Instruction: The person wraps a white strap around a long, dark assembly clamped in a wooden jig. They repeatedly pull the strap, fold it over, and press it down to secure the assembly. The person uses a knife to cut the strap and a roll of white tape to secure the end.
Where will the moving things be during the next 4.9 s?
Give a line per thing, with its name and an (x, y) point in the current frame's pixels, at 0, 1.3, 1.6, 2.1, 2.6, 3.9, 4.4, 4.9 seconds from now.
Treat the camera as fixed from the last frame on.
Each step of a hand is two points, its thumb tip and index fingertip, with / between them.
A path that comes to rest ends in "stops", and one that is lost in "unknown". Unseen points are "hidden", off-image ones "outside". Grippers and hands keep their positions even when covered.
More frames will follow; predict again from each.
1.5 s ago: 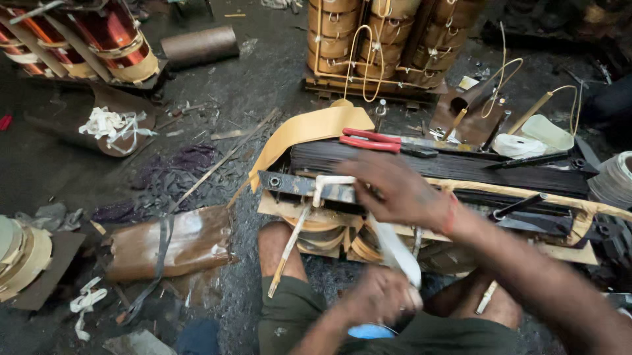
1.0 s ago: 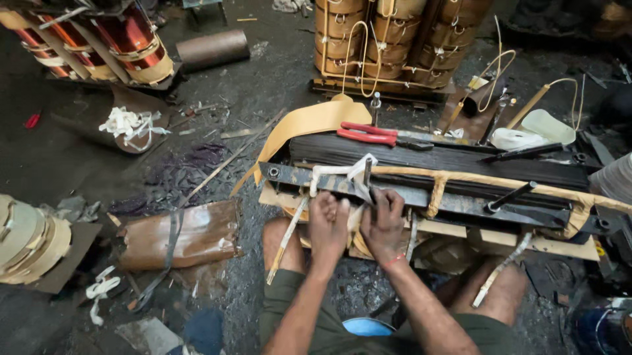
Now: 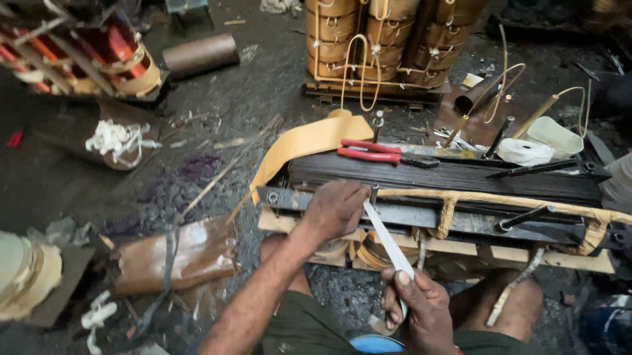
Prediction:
white cloth tape strip: (393, 251) (422, 113) (437, 182) (448, 179) (389, 210) (446, 82) (406, 105) (384, 117)
left hand: (362, 205)/(371, 188) (357, 200)/(371, 185) (353, 200)/(363, 189) (354, 202)/(359, 197) (355, 200)/(364, 193) (366, 197)/(374, 185) (354, 186)/(364, 180) (370, 182)/(365, 183)
right hand: (399, 280)/(381, 279) (475, 37)/(460, 44) (469, 138)/(480, 141) (391, 214)/(416, 186) (390, 214)/(399, 182) (473, 64)/(455, 72) unknown

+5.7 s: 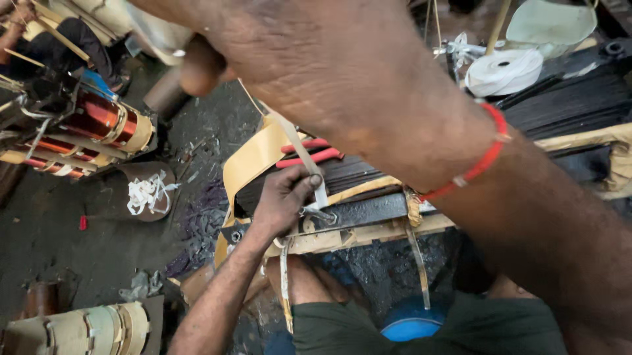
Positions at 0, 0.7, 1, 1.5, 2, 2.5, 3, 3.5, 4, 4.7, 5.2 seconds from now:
white cloth tape strip: (294, 140) (407, 280) (377, 277) (334, 221) (308, 214) (330, 217) (343, 229) (342, 226) (339, 222) (340, 193) (326, 138)
left hand: (317, 181)/(320, 178) (358, 260)/(368, 259) (360, 244)/(360, 245) (373, 254)/(378, 251) (302, 225)/(294, 200) (305, 224)/(317, 187) (302, 227)/(318, 183) (304, 221)/(312, 195) (309, 213)/(315, 201) (321, 202)/(326, 191) (326, 194)/(327, 190)
right hand: (197, 19)/outside (467, 275)/(472, 251) (472, 310)/(482, 280) (334, 225)/(347, 190) (331, 220)/(340, 183) (340, 233)/(346, 187) (340, 243)/(341, 234) (343, 234)/(350, 247) (342, 230)/(348, 244) (326, 152)/(321, 168) (322, 102)/(337, 106)

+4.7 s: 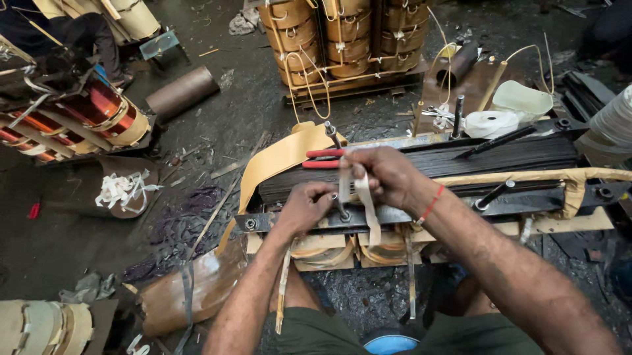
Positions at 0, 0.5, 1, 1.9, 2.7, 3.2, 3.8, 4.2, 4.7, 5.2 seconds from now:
white cloth tape strip: (359, 185) (348, 143) (389, 154) (369, 243) (351, 215) (361, 227) (379, 200) (363, 167) (385, 142) (383, 146)
left hand: (331, 199)/(336, 191) (336, 193)/(336, 191) (342, 192)/(334, 184) (335, 199)/(339, 197) (338, 200)/(342, 203) (327, 199)/(335, 193) (341, 204)/(343, 173) (343, 211)/(344, 194) (343, 208)/(342, 199) (339, 202)/(340, 205)
right hand: (354, 150)/(347, 161) (353, 113)/(363, 119) (366, 220)/(363, 200) (377, 268)/(383, 267) (351, 223)/(364, 206) (366, 235)/(369, 246) (369, 170)/(368, 181) (357, 141)/(356, 151) (381, 118)/(379, 125) (368, 238)/(358, 215)

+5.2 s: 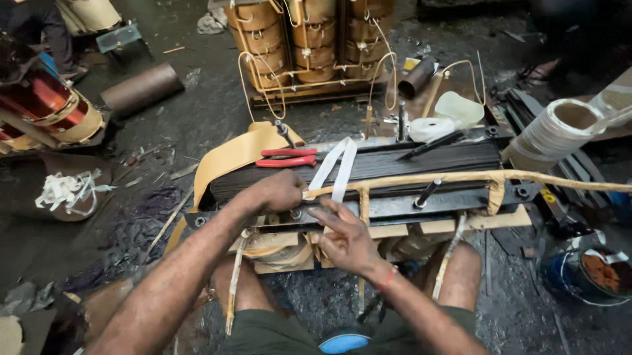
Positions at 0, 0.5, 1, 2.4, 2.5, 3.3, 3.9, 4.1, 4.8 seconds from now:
white cloth tape strip: (346, 150) (344, 160) (344, 173) (357, 271) (359, 277) (355, 227) (350, 198) (356, 196) (359, 224)
left hand: (300, 200)/(302, 204) (300, 208)/(308, 203) (303, 201)/(312, 193) (335, 231)/(340, 241) (336, 229)/(341, 241) (350, 228)/(355, 232) (342, 206)/(331, 193) (346, 206)/(342, 200) (365, 250)/(370, 259)
right hand: (324, 235)/(316, 213) (332, 229)/(323, 210) (336, 263)/(331, 247) (394, 334)/(394, 339) (387, 335)/(385, 340) (328, 189)/(332, 185) (325, 191)/(341, 176) (331, 183)/(341, 175) (389, 218)/(392, 198)

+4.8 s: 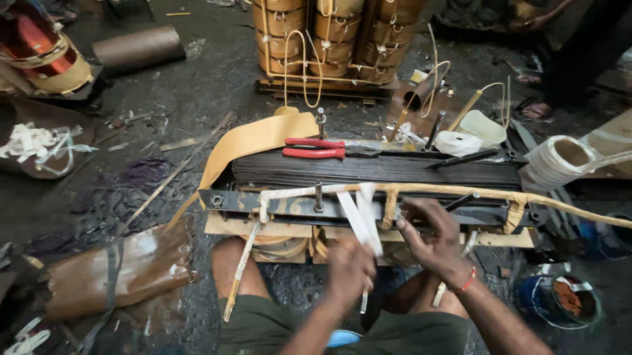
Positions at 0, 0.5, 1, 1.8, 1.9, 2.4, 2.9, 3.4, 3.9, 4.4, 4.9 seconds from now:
white cloth tape strip: (363, 222) (388, 259) (367, 199) (356, 195) (355, 198) (339, 174) (351, 174) (369, 223) (395, 257) (371, 186) (367, 187)
left hand: (368, 249)/(372, 258) (407, 298)/(410, 302) (351, 220)/(335, 193) (344, 193)/(338, 175) (345, 194)/(338, 175) (352, 196)/(334, 185) (344, 194)/(345, 200) (382, 253)/(387, 260) (426, 307)/(426, 308) (362, 223)/(346, 197) (361, 201)/(353, 186)
right hand: (400, 219)/(405, 200) (339, 203)/(345, 196) (346, 186)/(349, 176) (337, 178)/(342, 171) (336, 178)/(339, 171) (346, 157)/(341, 160) (401, 164)/(391, 160) (394, 218)/(395, 196) (365, 216)/(363, 207) (353, 174)/(360, 168) (355, 186)/(364, 174)

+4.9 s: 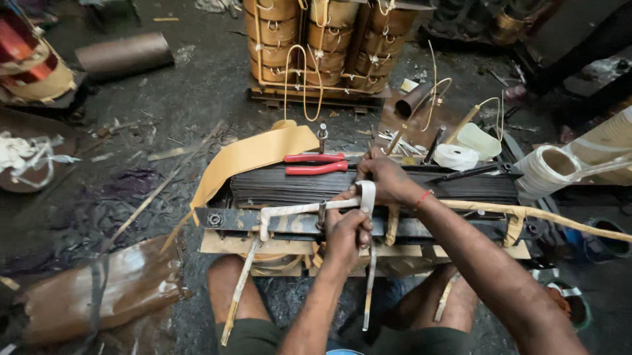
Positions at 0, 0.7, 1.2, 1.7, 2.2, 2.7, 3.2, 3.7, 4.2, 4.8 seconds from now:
white cloth tape strip: (367, 197) (346, 186) (356, 169) (360, 180) (355, 183) (361, 225) (387, 260) (377, 194) (373, 198) (342, 142)
left hand: (362, 212)/(353, 195) (356, 209)/(350, 196) (351, 206)/(353, 205) (344, 210)/(346, 205) (333, 209)/(337, 203) (359, 255)/(361, 265) (414, 303)/(411, 316) (370, 229)/(345, 196) (371, 216)/(359, 197) (359, 211)/(359, 211)
right hand: (354, 196)/(364, 183) (351, 178)/(347, 168) (390, 135)/(376, 151) (393, 195)/(399, 187) (397, 210)/(406, 210) (409, 213)/(416, 176) (361, 232)/(360, 223) (358, 180)/(366, 174) (356, 188)/(369, 178) (423, 116)/(409, 126)

